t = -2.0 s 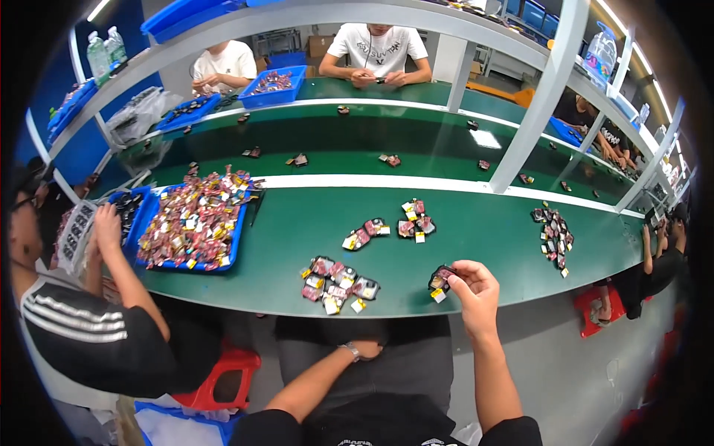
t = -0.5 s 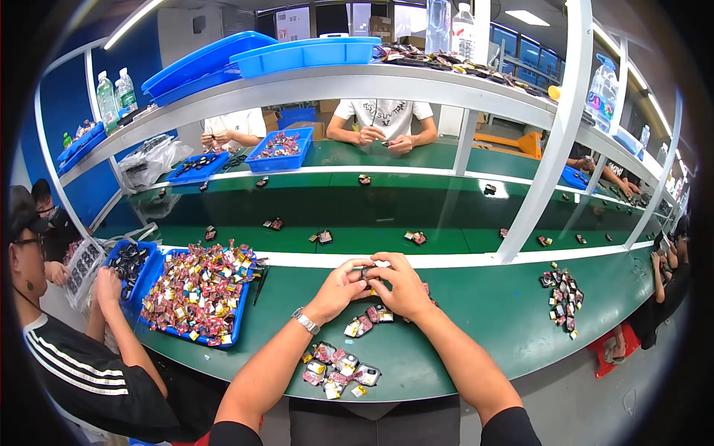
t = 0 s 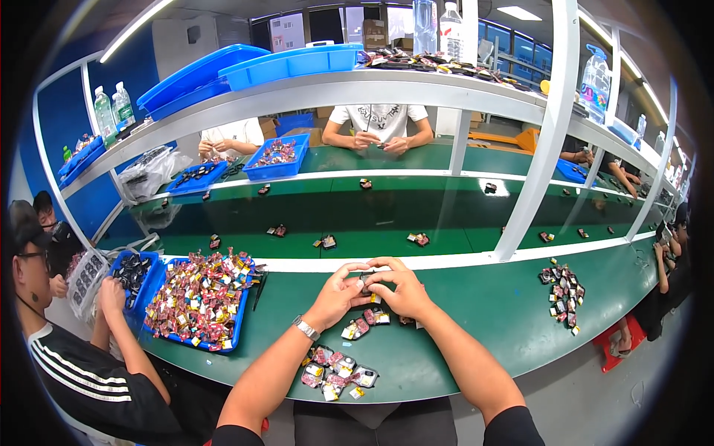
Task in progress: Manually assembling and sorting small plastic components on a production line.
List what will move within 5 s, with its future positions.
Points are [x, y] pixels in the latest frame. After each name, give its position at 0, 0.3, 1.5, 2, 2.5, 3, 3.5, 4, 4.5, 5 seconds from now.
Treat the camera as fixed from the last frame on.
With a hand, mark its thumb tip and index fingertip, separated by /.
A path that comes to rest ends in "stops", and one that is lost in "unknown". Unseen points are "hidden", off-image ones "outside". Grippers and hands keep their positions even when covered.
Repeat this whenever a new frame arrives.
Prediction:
black plastic shell with red circuit board: [365, 280] [367, 285] [366, 282] [369, 280] [365, 275] [370, 284] [371, 286] [371, 288] [392, 282] hidden
black plastic shell with red circuit board: [418, 239] [418, 239] [418, 239] [448, 237] [388, 314] stops
left hand: [363, 282]/[368, 269] [363, 284]/[365, 280] [356, 281]/[360, 270] [360, 278]/[366, 268] [355, 275]/[359, 264] [362, 283]/[369, 278] [366, 286]/[367, 282] [363, 283]/[364, 283] [359, 273]/[360, 276] [346, 267]/[349, 278]
right hand: [372, 289]/[369, 285] [373, 288]/[370, 283] [370, 288]/[367, 278] [447, 240]/[454, 227] [385, 292]/[384, 268] [376, 290]/[374, 285] [375, 289]/[372, 286] [376, 288]/[372, 284] [392, 277]/[391, 274] [442, 41]/[448, 38]

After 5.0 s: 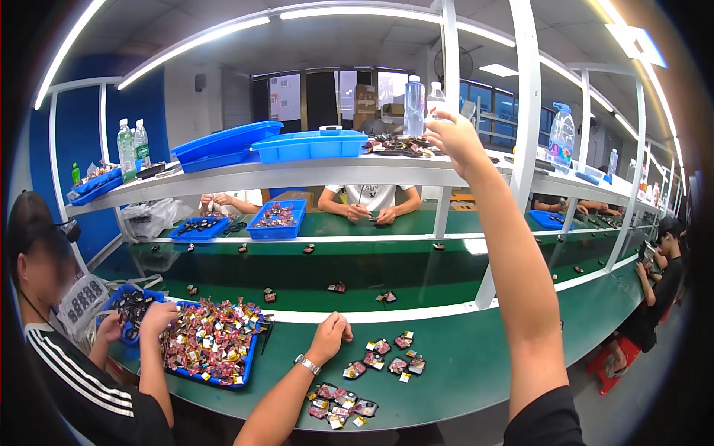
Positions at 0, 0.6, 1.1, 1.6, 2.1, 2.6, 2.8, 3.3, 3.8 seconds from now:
black plastic shell with red circuit board: [386, 297] [386, 297] [385, 300] [397, 304] [381, 320] stops
left hand: [345, 318]/[347, 328] [353, 328]/[348, 331] [348, 329]/[340, 337] [347, 331]/[353, 336] [356, 333]/[363, 329] stops
right hand: [427, 130]/[432, 124] [407, 305]/[416, 298] [387, 313]/[392, 292] [386, 325]/[388, 304] [373, 347]/[363, 321] [371, 344]/[367, 337] [370, 340]/[370, 337] [367, 344]/[367, 340] [366, 341]/[364, 336]

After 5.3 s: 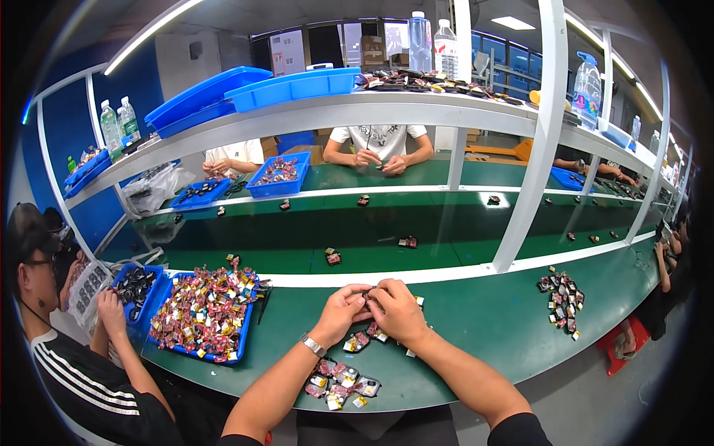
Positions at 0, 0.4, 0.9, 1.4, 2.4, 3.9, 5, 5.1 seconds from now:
black plastic shell with red circuit board: [367, 298] [368, 297] [365, 297] [368, 296] [416, 264] [474, 259] stops
black plastic shell with red circuit board: [407, 242] [407, 242] [407, 242] [407, 242] [407, 242] [388, 304] [379, 308] [379, 307]
left hand: [364, 298]/[370, 289] [362, 297]/[370, 287] [362, 297]/[368, 287] [361, 296]/[365, 288] [355, 292]/[355, 277] [376, 310]/[380, 293] [370, 309]/[376, 299] [372, 308]/[376, 299]
right hand: [372, 303]/[373, 296] [375, 302]/[374, 295] [373, 302]/[371, 294] [371, 297]/[373, 287] [413, 256]/[419, 257] [382, 308]/[384, 302] [381, 316]/[380, 312] [383, 312]/[382, 309]

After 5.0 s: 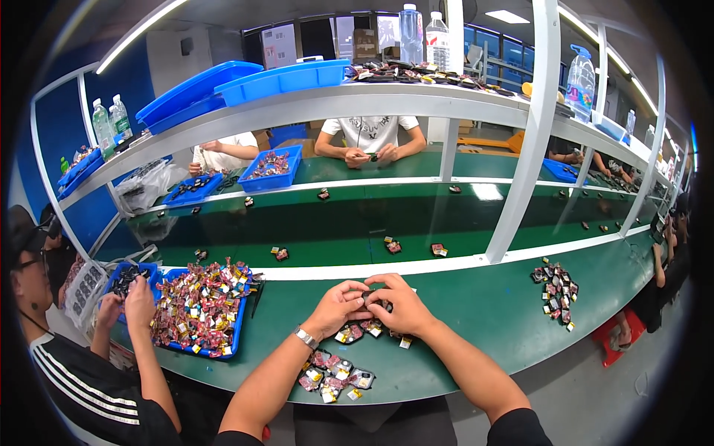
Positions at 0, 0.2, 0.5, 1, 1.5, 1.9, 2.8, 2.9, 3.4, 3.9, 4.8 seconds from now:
black plastic shell with red circuit board: [369, 299] [370, 297] [367, 295] [368, 292] [374, 292] [366, 293] [370, 251] [369, 250] [378, 257] stops
black plastic shell with red circuit board: [393, 245] [393, 245] [393, 245] [393, 245] [393, 245] [393, 245] [393, 245] [393, 245] [390, 250] [342, 299] [345, 296]
left hand: [363, 300]/[368, 291] [364, 300]/[368, 290] [362, 298]/[367, 289] [361, 296]/[366, 288] [361, 296]/[366, 287] [358, 294]/[364, 285] [346, 280]/[345, 268] [345, 281]/[345, 271] [344, 280]/[348, 274] [351, 286]/[361, 277] [356, 293]/[361, 275]
right hand: [373, 307]/[373, 304] [375, 304]/[374, 300] [373, 304]/[371, 298] [374, 302]/[368, 295] [372, 303]/[366, 296] [371, 299]/[367, 292] [370, 258]/[372, 246] [372, 255]/[376, 244] [412, 257]/[420, 234] [369, 300]/[358, 281] [364, 292]/[363, 289]

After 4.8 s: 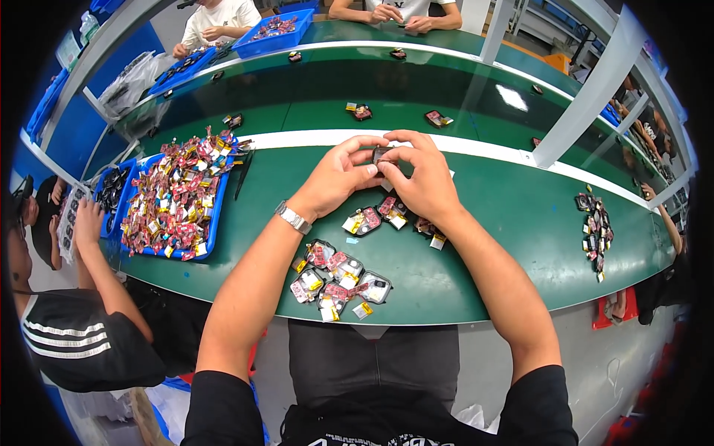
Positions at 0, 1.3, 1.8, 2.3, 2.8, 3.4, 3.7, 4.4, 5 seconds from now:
black plastic shell with red circuit board: [382, 157] [394, 153] [398, 150] [397, 148] [387, 148] [381, 160] [391, 158] [393, 114] [393, 114]
black plastic shell with red circuit board: [359, 111] [359, 111] [359, 111] [359, 111] [359, 111] [359, 111] [359, 111] [420, 100] [380, 166]
left hand: [376, 167]/[386, 143] [372, 155]/[378, 142] [370, 154]/[377, 142] [372, 156]/[376, 144] [370, 155]/[375, 142] [369, 158]/[372, 148] [378, 165]/[381, 148] [352, 150]/[353, 133] [369, 148]/[385, 145]
right hand: [387, 167]/[387, 163] [382, 168]/[376, 158] [381, 167]/[377, 156] [383, 169]/[378, 158] [383, 163]/[384, 153] [382, 163]/[382, 155] [391, 156]/[390, 145] [407, 107]/[418, 102] [399, 176]/[383, 130]

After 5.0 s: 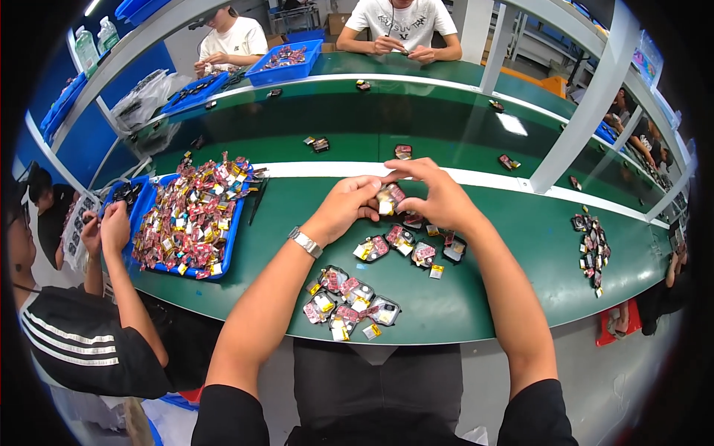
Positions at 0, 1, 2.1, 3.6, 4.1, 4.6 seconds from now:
black plastic shell with red circuit board: [389, 198] [391, 182] stops
left hand: [377, 181]/[391, 178] [375, 185]/[382, 172] [382, 197]/[387, 179] [375, 191]/[383, 178] stops
right hand: [405, 207]/[390, 164] [397, 196]/[392, 187] [390, 200]/[392, 195] [388, 197]/[382, 188] [390, 192]/[388, 181] [386, 193]/[388, 183]

